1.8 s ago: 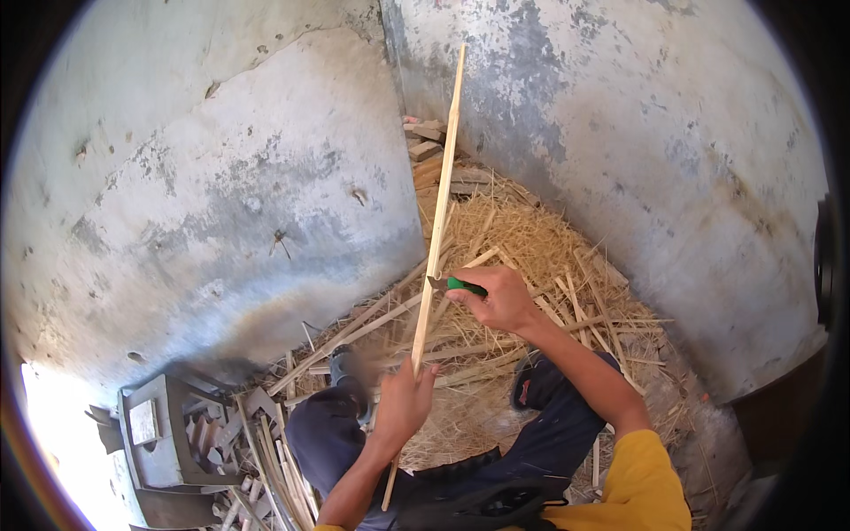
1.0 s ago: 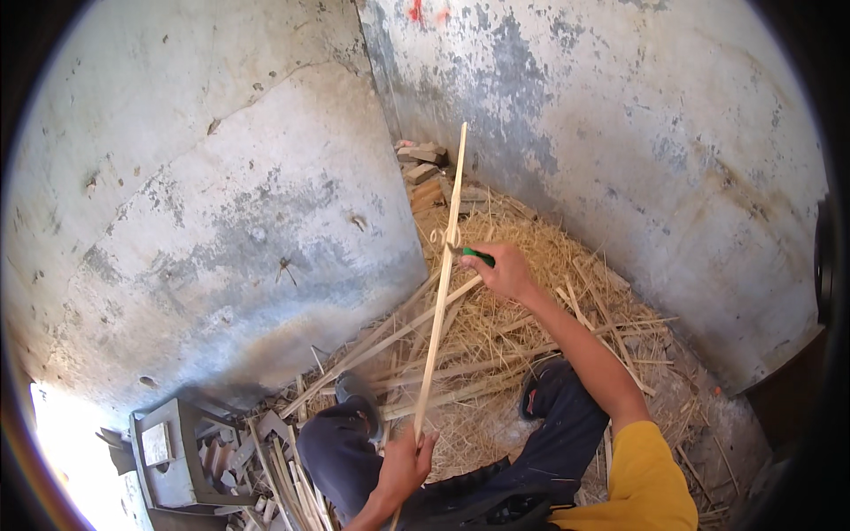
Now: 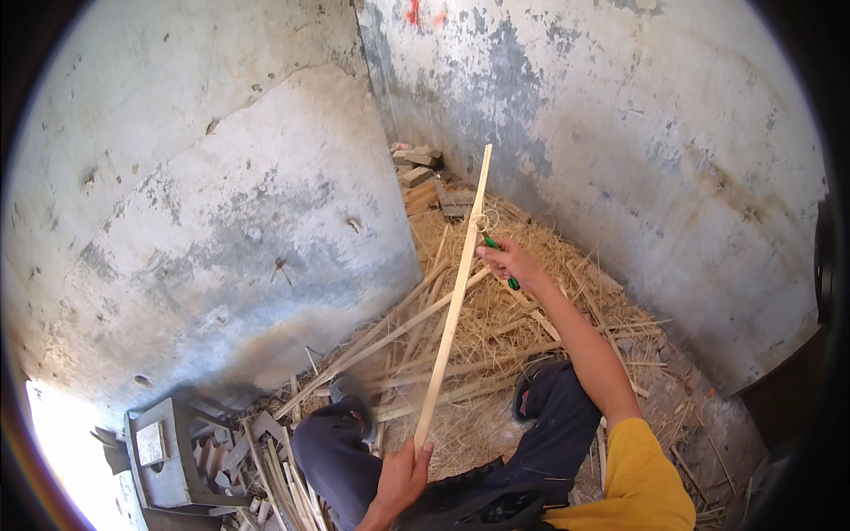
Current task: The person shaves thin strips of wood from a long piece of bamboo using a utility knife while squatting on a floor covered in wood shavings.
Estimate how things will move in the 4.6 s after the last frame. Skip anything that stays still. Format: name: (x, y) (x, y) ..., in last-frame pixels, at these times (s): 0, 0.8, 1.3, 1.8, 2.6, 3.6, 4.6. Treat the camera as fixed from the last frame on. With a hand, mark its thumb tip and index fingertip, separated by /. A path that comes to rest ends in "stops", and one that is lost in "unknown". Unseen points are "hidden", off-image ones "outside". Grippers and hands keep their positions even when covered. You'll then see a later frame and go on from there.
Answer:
long bamboo strip: (445, 345) (455, 305) (448, 313) (428, 372) stops
green utility knife: (498, 255) (552, 226) (524, 247) (465, 309) (476, 289) (442, 333) (446, 344)
left hand: (431, 445)/(419, 453) (429, 412)/(413, 416) (423, 452)/(419, 462) (439, 358)/(408, 318) (417, 324)/(424, 322) (400, 336)/(406, 339) (401, 342)/(407, 347)
right hand: (479, 247)/(475, 260) (539, 205)/(532, 203) (492, 247)/(488, 243) (440, 322)/(439, 315) (452, 299)/(446, 280) (446, 332)/(445, 334) (440, 345)/(449, 337)

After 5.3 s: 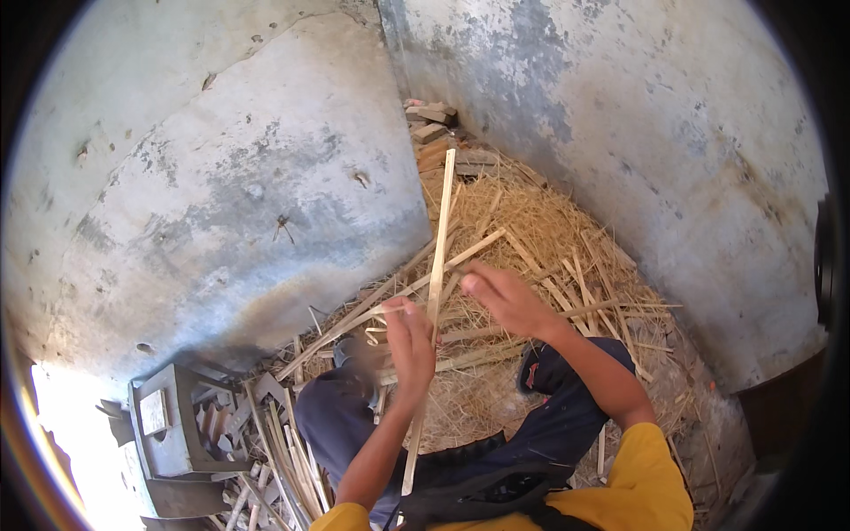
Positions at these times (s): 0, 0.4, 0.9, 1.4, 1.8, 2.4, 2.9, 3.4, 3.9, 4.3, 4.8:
long bamboo strip: (430, 332) (433, 345) (432, 344) (452, 333) (464, 305) (492, 256) (439, 238) (444, 241) (440, 242) (445, 244) (440, 237)
green utility knife: (470, 275) (498, 259) (495, 261) (512, 249) (541, 223) (539, 233) (475, 290) (459, 317) (454, 316) (465, 283) (457, 304)
left hand: (409, 302)/(415, 304) (459, 322)/(463, 305) (448, 334)/(458, 329) (451, 352)/(425, 313) (429, 411)/(427, 418) (457, 354)/(464, 365) (422, 337)/(430, 362) (425, 343)/(431, 369) (422, 340)/(426, 371) (429, 346)/(430, 372) (425, 338)/(427, 370)
right hand: (466, 283)/(467, 284) (475, 271)/(472, 261) (475, 277)/(474, 261) (477, 250)/(482, 239) (522, 198)/(517, 191) (504, 218)/(504, 201) (464, 302)/(467, 288) (451, 332)/(450, 308) (446, 327)/(446, 306) (458, 298)/(458, 277) (453, 314)/(449, 289)

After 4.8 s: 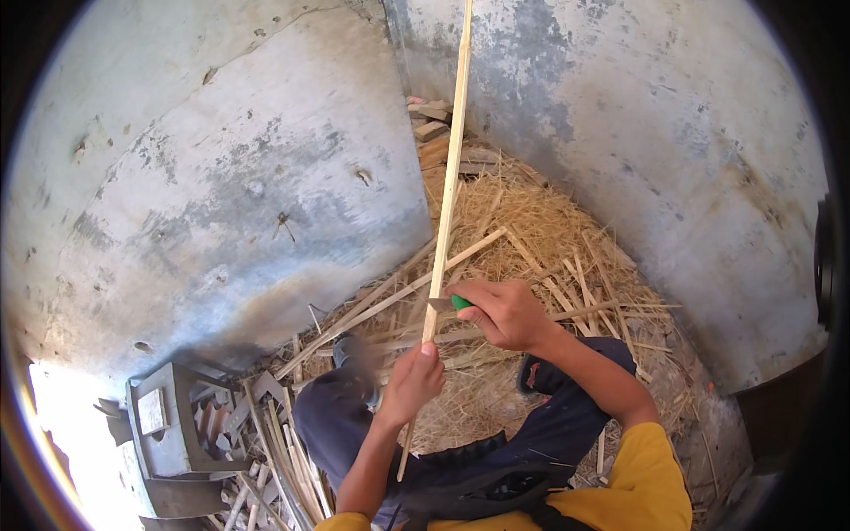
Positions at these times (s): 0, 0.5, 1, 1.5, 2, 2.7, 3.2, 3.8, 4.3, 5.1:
long bamboo strip: (444, 236) (439, 238) (442, 242) (459, 278) (466, 310) (431, 267) (430, 250) (422, 249) (421, 250) (417, 262)
green utility knife: (461, 304) (458, 313) (463, 296) (504, 225) (540, 193) (528, 243) (455, 336) (451, 329) (450, 325) (446, 304)
left hand: (428, 339)/(431, 371) (426, 343)/(430, 370) (428, 357)/(432, 379) (430, 394)/(428, 416) (426, 435)/(422, 454) (417, 389)/(418, 395) (419, 371)/(428, 378) (418, 365)/(422, 371) (416, 371)/(418, 387) (413, 390)/(415, 407)
right hand: (457, 314)/(453, 289) (448, 327)/(446, 301) (456, 307)/(453, 282) (492, 231)/(492, 215) (527, 190)/(529, 183) (515, 250)/(526, 247) (448, 352)/(449, 332) (443, 346)/(441, 323) (443, 340)/(441, 318) (442, 316)/(445, 298)

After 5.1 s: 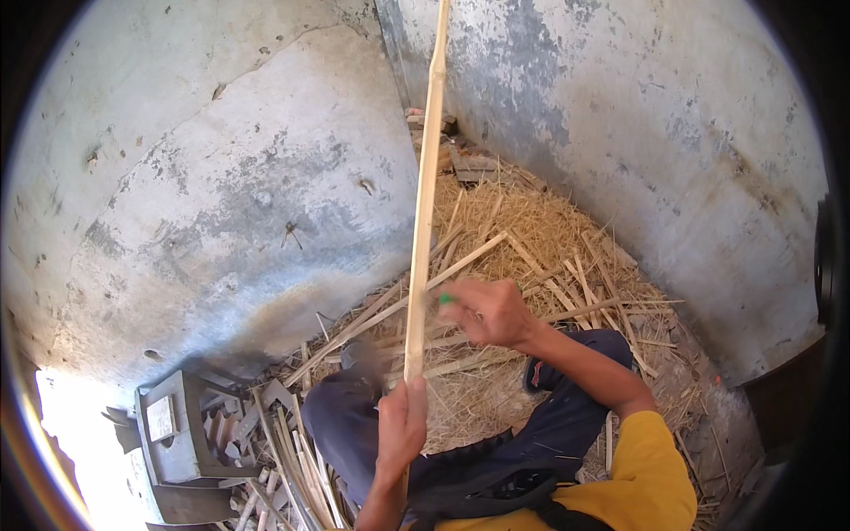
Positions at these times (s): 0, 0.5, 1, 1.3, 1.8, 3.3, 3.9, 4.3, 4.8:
long bamboo strip: (420, 263) (456, 293) (456, 300) (435, 276) (422, 263) (415, 259) (436, 286) (434, 300) (445, 322)
green utility knife: (448, 300) (508, 205) (529, 233) (490, 234) (453, 327) (445, 324) (480, 244) (482, 231) (502, 201)
left hand: (419, 384)/(421, 402) (433, 414)/(433, 432) (431, 421)/(431, 442) (425, 395)/(428, 415) (412, 372)/(422, 400) (417, 377)/(417, 389) (427, 407)/(423, 416) (424, 421)/(423, 429) (427, 441)/(426, 451)
right hand: (444, 311)/(447, 295) (492, 208)/(497, 205) (526, 197)/(504, 209) (491, 235)/(477, 242) (448, 342)/(452, 320) (447, 333)/(443, 316) (472, 250)/(476, 242) (472, 234)/(477, 229) (487, 205)/(493, 202)

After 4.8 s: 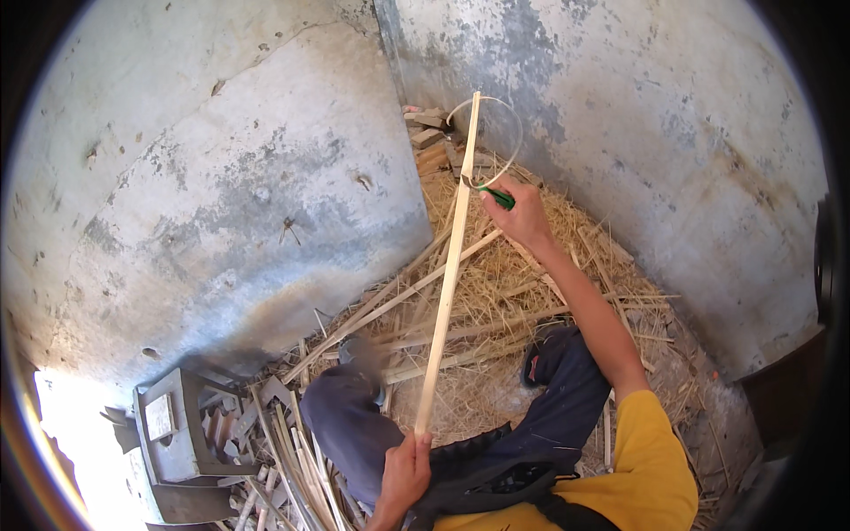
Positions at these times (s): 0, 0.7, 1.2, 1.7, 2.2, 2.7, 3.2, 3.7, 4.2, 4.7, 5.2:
long bamboo strip: (442, 316) (433, 293) (426, 265) (419, 250) (415, 250) (409, 250) (411, 257) (402, 260) (414, 274) (416, 253) (417, 253)
green utility knife: (498, 195) (492, 241) (471, 282) (451, 320) (451, 326) (445, 327) (445, 310) (440, 310) (506, 218) (463, 305) (445, 333)
left hand: (426, 435)/(425, 445) (426, 408)/(421, 416) (425, 372)/(430, 389) (410, 362)/(430, 387) (423, 363)/(423, 369) (418, 361)/(419, 367) (416, 369)/(413, 374) (409, 368)/(408, 381) (414, 386)/(408, 397) (422, 365)/(415, 375) (423, 362)/(418, 371)
right hand: (483, 200)/(490, 196) (473, 231)/(467, 239) (462, 294)/(456, 285) (451, 333)/(453, 319) (450, 337)/(452, 328) (443, 336)/(443, 326) (441, 323)/(442, 315) (436, 325)/(435, 317) (497, 216)/(502, 211) (460, 313)/(456, 302) (443, 344)/(437, 323)

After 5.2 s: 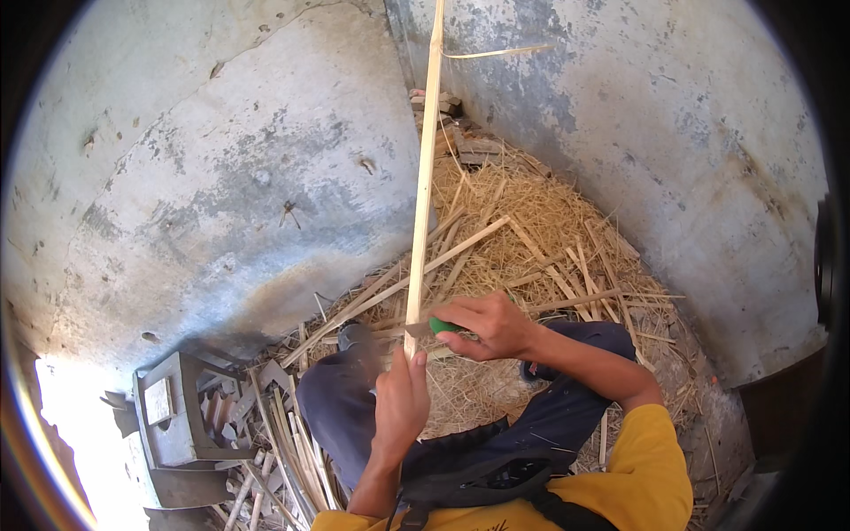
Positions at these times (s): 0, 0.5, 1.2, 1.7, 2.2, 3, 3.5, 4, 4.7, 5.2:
long bamboo strip: (418, 242) (418, 251) (427, 279) (437, 297) (440, 308) (409, 281) (452, 294) (457, 308) (435, 308) (431, 306)
green utility knife: (445, 327) (448, 308) (469, 242) (487, 198) (500, 184) (490, 307) (549, 211) (514, 223) (494, 252) (469, 251)
left hand: (421, 355)/(416, 364) (421, 365)/(415, 375) (417, 397)/(409, 399) (417, 422)/(412, 426) (417, 430)/(411, 436) (404, 404)/(394, 408) (418, 426)/(407, 431) (426, 371)/(405, 335) (452, 306)/(432, 274) (432, 289)/(431, 280)
right hand: (442, 338)/(437, 315) (446, 317)/(438, 296) (465, 248)/(464, 229) (477, 197)/(478, 187) (487, 180)/(488, 170) (477, 313)/(458, 319) (527, 186)/(515, 183) (480, 228)/(476, 233) (469, 271)/(457, 260) (467, 255)/(458, 255)

